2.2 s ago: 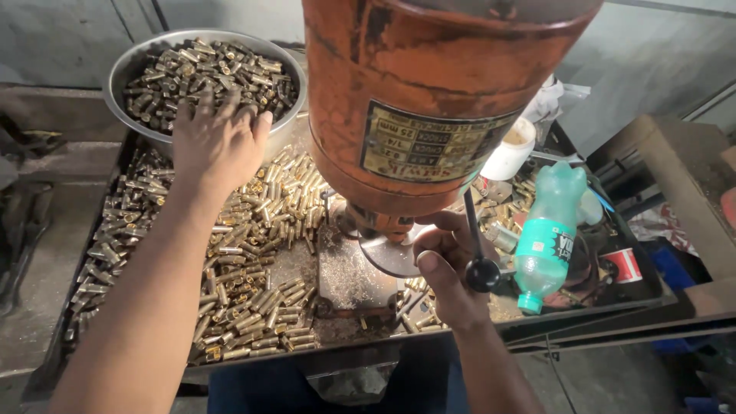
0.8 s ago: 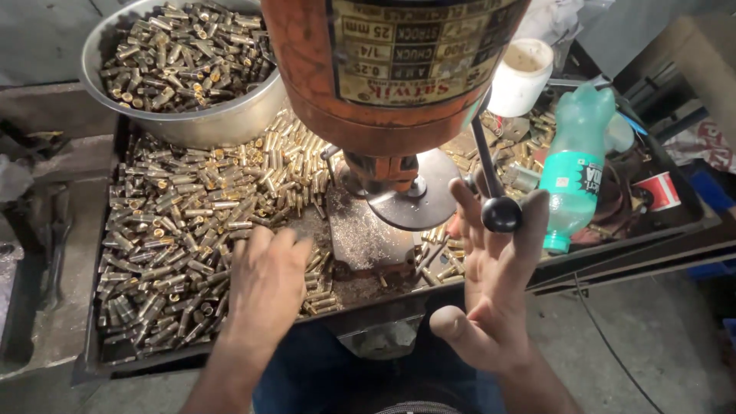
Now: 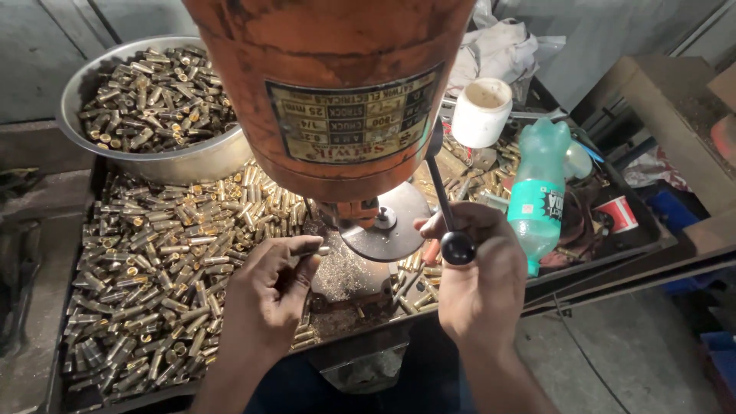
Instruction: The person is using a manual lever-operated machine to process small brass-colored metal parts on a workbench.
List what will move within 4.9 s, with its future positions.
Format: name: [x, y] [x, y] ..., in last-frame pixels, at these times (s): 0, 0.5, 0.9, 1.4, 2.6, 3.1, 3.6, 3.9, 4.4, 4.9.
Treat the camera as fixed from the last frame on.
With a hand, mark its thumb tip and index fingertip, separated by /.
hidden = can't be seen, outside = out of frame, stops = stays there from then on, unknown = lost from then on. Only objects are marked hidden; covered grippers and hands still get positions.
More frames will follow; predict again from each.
metal lever with black ball knob: [451, 227] [443, 233] [427, 225] [424, 224] [449, 231] [444, 228] [445, 230] [436, 229] [423, 224] [443, 232]
small brass cylindrical part: [319, 250] [335, 237] [337, 238] [335, 238] hidden hidden hidden hidden hidden hidden
small brass cylindrical part: hidden hidden hidden hidden hidden [293, 271] [333, 237] [336, 237] [336, 239] [330, 240]
left hand: [317, 259]/[317, 243] [334, 245]/[327, 231] [334, 244]/[327, 233] [333, 244]/[327, 232] [294, 290]/[283, 282] [295, 276]/[290, 271] [332, 245]/[327, 233] [333, 244]/[324, 232] [334, 245]/[325, 232] [329, 251]/[325, 236]
right hand: [504, 248]/[454, 210] [475, 266]/[435, 210] [439, 249]/[440, 207] [434, 248]/[435, 207] [471, 280]/[421, 214] [484, 268]/[415, 211] [481, 271]/[413, 212] [449, 248]/[423, 207] [429, 241]/[423, 207] [463, 257]/[417, 215]

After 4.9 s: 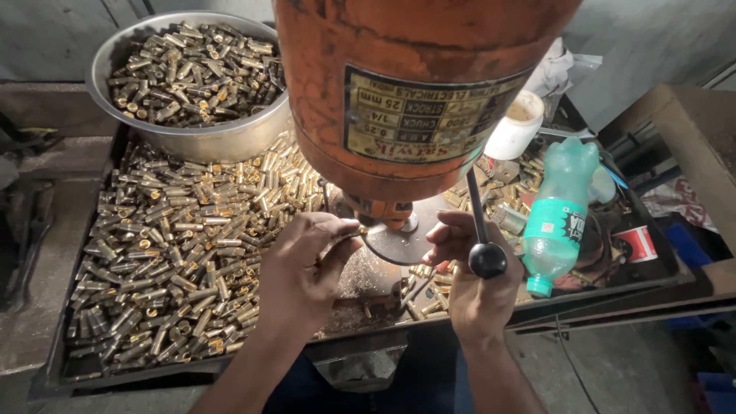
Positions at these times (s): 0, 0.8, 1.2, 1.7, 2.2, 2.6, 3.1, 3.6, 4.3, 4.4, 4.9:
metal lever with black ball knob: [482, 238] [485, 236] [485, 236] [482, 238] [464, 233] [458, 229] [478, 238] [480, 237] [478, 236] [479, 236] [470, 236]
small brass cylindrical part: hidden hidden [320, 248] [358, 228] [363, 231] [364, 231] [363, 232] hidden hidden hidden hidden
small brass cylindrical part: hidden hidden hidden hidden hidden hidden hidden hidden [323, 233] [338, 230] [360, 231]
left hand: [357, 242]/[355, 226] [316, 298]/[311, 279] [317, 259]/[313, 249] [354, 234]/[351, 221] [358, 236]/[350, 221] [358, 235]/[351, 222] [358, 237]/[352, 223] [277, 221]/[281, 233] [327, 247]/[322, 237] [335, 242]/[333, 230] [357, 236]/[352, 222]
right hand: [505, 266]/[451, 217] [510, 280]/[452, 215] [510, 283]/[450, 216] [536, 293]/[447, 215] [478, 252]/[453, 210] [464, 245]/[449, 214] [504, 270]/[448, 213] [519, 276]/[448, 215] [512, 276]/[445, 215] [514, 280]/[444, 216] [490, 260]/[449, 215]

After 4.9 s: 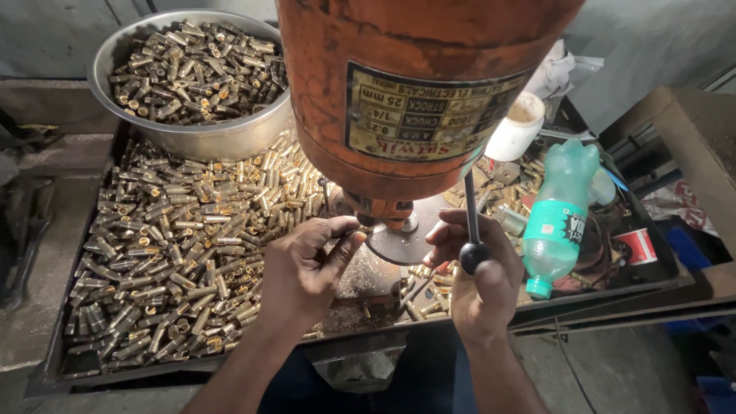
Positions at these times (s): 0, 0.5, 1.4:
metal lever with black ball knob: [473, 237] [460, 230] [486, 236]
small brass cylindrical part: [362, 231] [365, 232] [342, 226]
left hand: [359, 236]/[355, 222] [360, 237]/[355, 223] [327, 237]/[331, 227]
right hand: [493, 261]/[451, 216] [463, 247]/[450, 219] [516, 269]/[453, 216]

